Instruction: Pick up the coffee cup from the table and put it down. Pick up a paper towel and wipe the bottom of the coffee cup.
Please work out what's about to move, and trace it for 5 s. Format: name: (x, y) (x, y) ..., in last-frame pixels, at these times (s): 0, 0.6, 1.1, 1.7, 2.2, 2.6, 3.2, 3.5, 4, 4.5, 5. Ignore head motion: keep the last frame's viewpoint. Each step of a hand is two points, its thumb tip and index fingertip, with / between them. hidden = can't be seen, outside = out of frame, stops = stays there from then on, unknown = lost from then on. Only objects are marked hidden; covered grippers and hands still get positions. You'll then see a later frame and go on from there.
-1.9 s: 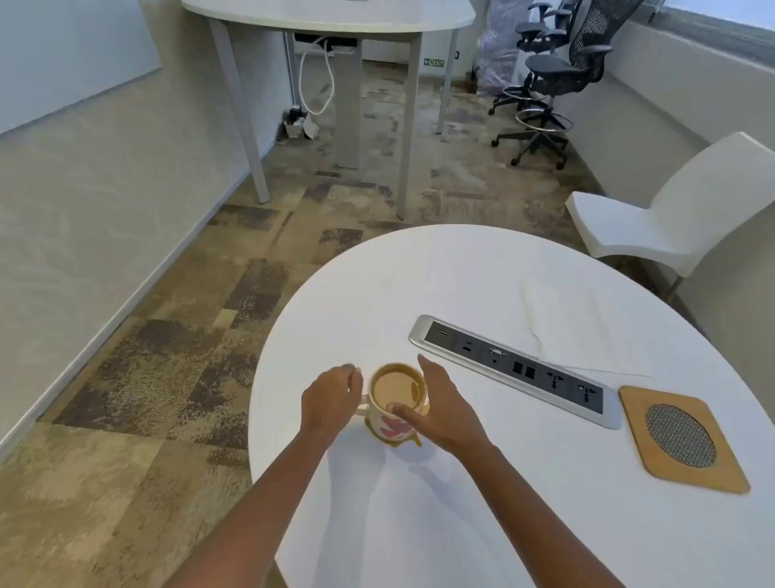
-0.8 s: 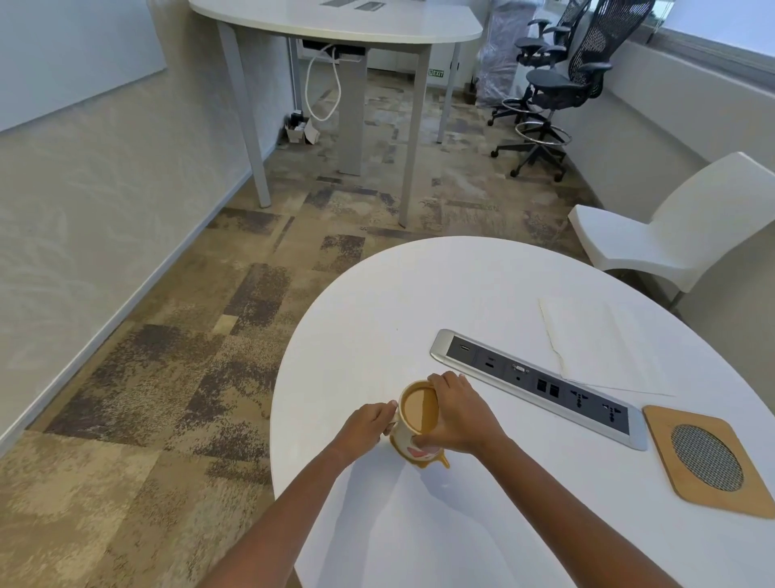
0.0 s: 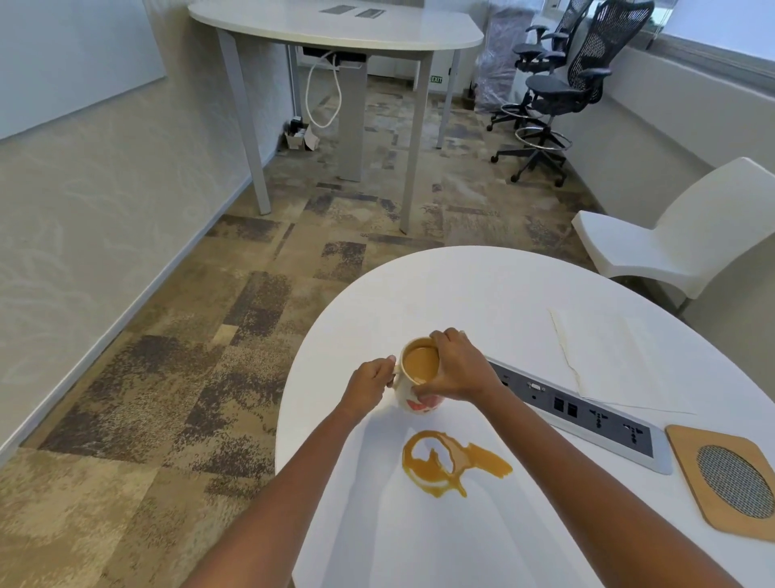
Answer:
white paper towel: (618, 360) (618, 360) (618, 360) (618, 360) (618, 360) (618, 360) (618, 360) (614, 356) (610, 353) (612, 358) (647, 350)
left hand: (391, 357)/(387, 383) (381, 365)/(381, 388) (381, 346)/(383, 351) (540, 398)/(541, 392) (601, 414)/(595, 398) (607, 400)/(591, 386) (602, 401)/(591, 391) (615, 394)/(602, 381) (670, 387)/(678, 390) (660, 389)/(677, 396) (668, 325)/(685, 339)
right hand: (411, 391)/(428, 342) (401, 396)/(420, 347) (407, 391)/(435, 337) (605, 423)/(594, 431) (711, 437)/(697, 443) (694, 403)/(700, 408) (692, 393)/(688, 390) (694, 381)/(692, 384) (679, 393)/(669, 391) (687, 399)/(678, 398) (707, 396)/(692, 393)

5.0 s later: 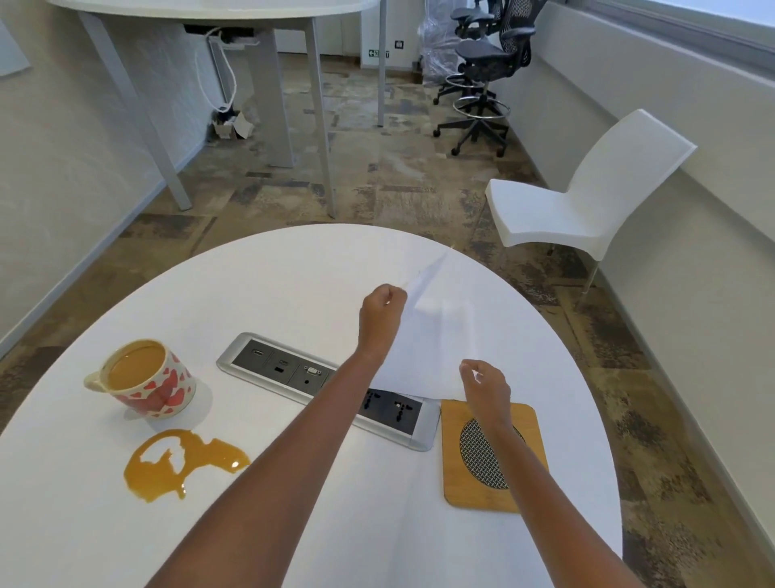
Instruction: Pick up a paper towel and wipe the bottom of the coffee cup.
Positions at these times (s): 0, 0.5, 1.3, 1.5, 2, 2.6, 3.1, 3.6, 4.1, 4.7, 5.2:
white paper towel: (424, 321) (385, 330) (334, 361) (314, 366) (289, 394) (249, 408) (245, 389) (227, 416) (220, 412) (174, 328) (225, 370)
second white paper towel: (436, 370) (439, 346) stops
left hand: (400, 294)/(398, 307) (326, 275)/(340, 274) (312, 410)/(317, 406) (305, 417)/(316, 406) (221, 381)/(244, 377) (195, 382)/(207, 388) (179, 389)/(178, 377) (166, 373)/(168, 383) (154, 376)/(161, 370) (92, 352)/(101, 376) (114, 357)/(119, 390)
right hand: (466, 365)/(464, 363) (398, 359)/(375, 370) (350, 357)/(335, 367) (330, 366)/(308, 383) (286, 381)/(274, 378) (204, 404)/(207, 397) (208, 400)/(207, 385) (232, 384)/(198, 390) (194, 400)/(192, 390) (117, 320)/(129, 318) (192, 350)/(169, 353)

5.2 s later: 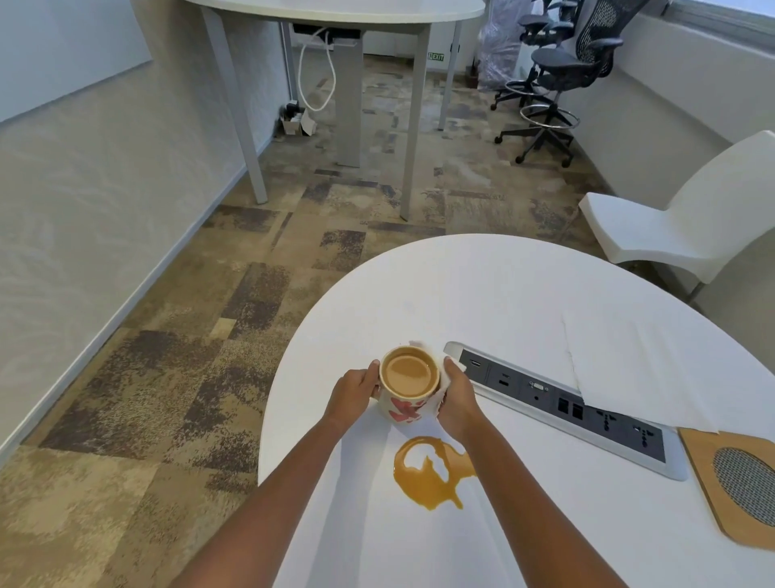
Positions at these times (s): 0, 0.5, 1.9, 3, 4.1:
white paper towel: (443, 378) (440, 392) (387, 398) (440, 394) (450, 385)
left hand: (374, 361)/(381, 394) (374, 359)/(379, 391) (371, 360)/(367, 390) (373, 359)/(373, 395) (381, 342)/(379, 362)
right hand: (443, 360)/(410, 360) (445, 391)/(423, 388) (414, 396)/(407, 388) (435, 359)/(421, 367) (456, 355)/(423, 356)

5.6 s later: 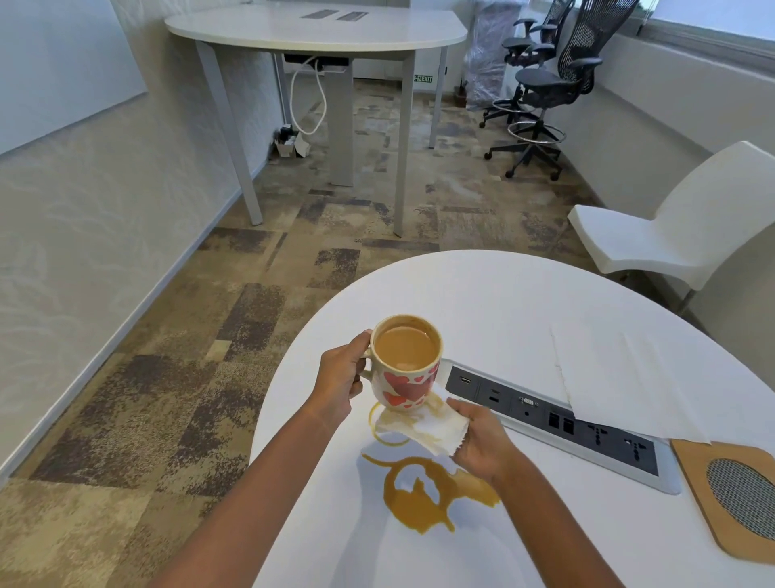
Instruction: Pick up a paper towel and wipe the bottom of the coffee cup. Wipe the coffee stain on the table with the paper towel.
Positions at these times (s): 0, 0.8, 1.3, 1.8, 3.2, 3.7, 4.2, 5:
mug with red heart pattern: (404, 361) (361, 381) (345, 372) (343, 377) (385, 384) stops
white paper towel: (426, 424) (413, 375) (395, 394) (387, 419) (448, 403) (439, 429) (414, 460) (421, 501)
left hand: (370, 332)/(368, 351) (328, 360)/(330, 374) (313, 358)/(311, 374) (310, 364)/(308, 379) (355, 368)/(355, 384) (353, 373)/(353, 388) (333, 377)/(349, 388) (333, 489)/(328, 485)
right hand: (440, 402)/(415, 402) (419, 393)/(416, 363) (373, 416)/(371, 387) (397, 457)/(372, 432) (449, 424)/(433, 400) (419, 458)/(415, 422) (386, 488)/(387, 447) (440, 541)/(397, 507)

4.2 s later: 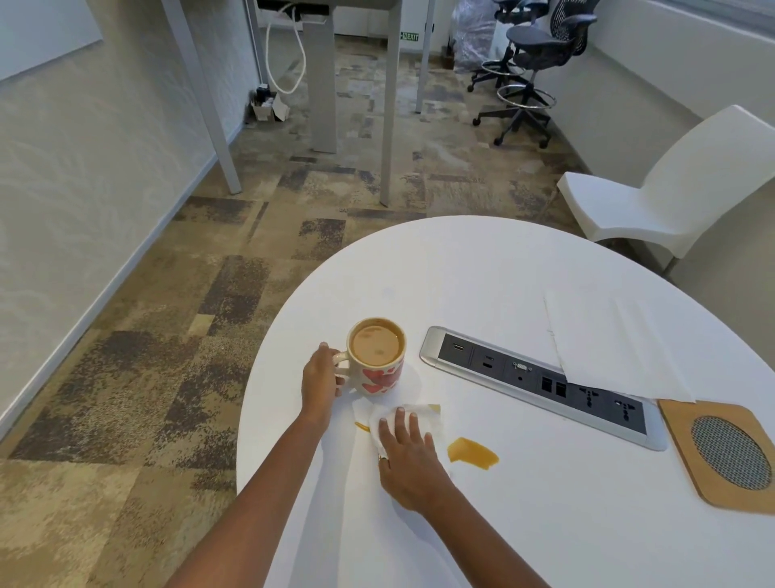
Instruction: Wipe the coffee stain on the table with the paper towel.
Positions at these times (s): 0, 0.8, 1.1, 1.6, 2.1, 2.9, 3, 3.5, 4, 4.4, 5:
white paper towel: (408, 427) (416, 467) (419, 455) (449, 408) (460, 445) (445, 443) (446, 443) (454, 436) (452, 435) (426, 448) (440, 470)
left hand: (323, 346)/(341, 358) (326, 458)/(321, 454) (328, 467)/(329, 476) (331, 486)/(326, 478) (332, 488)/(326, 476) (335, 487)/(327, 477) (334, 488)/(327, 477) (336, 487)/(327, 477) (336, 486)/(327, 476) (333, 471)/(328, 476) (337, 486)/(326, 476)
right hand: (381, 455)/(380, 415) (436, 504)/(392, 474) (441, 464)/(409, 433) (469, 414)/(446, 384) (415, 456)/(437, 416) (419, 469)/(411, 445) (418, 467)/(410, 447) (420, 445)/(422, 441) (422, 430)/(421, 423) (396, 465)/(387, 431) (441, 509)/(448, 508)

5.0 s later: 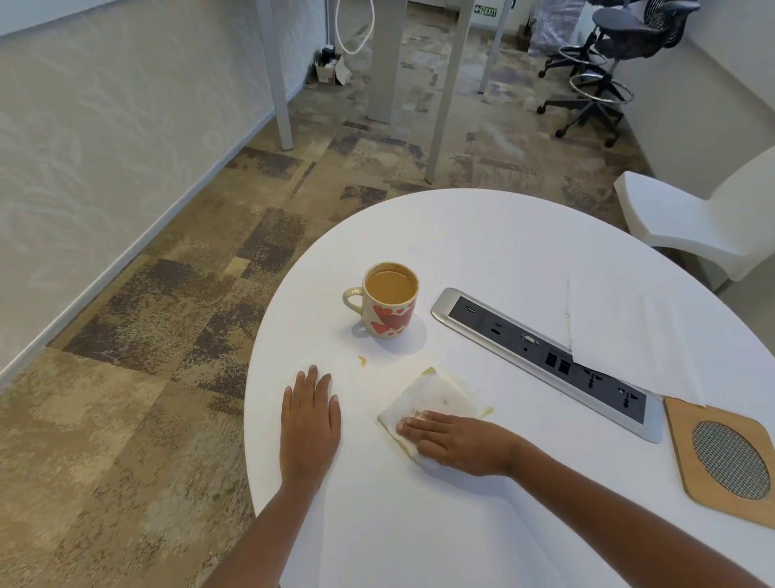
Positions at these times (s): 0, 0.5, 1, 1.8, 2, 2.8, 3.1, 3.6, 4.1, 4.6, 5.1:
white paper towel: (429, 410) (443, 400) (487, 414) (501, 361) (472, 382) (459, 396) (458, 395) (462, 389) (475, 372) (426, 395) (496, 412)
left hand: (332, 402)/(325, 396) (328, 409)/(322, 395) (375, 454)/(368, 440) (360, 424)/(358, 433) (357, 408)/(358, 412) (353, 400)/(357, 404) (353, 391)/(359, 404) stops
right hand: (423, 440)/(430, 446) (471, 454)/(452, 430) (483, 443)/(474, 417) (494, 369)/(496, 373) (459, 389)/(460, 387) (463, 411)/(480, 381) (467, 409)/(480, 383) (489, 403)/(479, 395) (488, 382)/(489, 366) (441, 415)/(439, 382) (509, 428)/(506, 396)

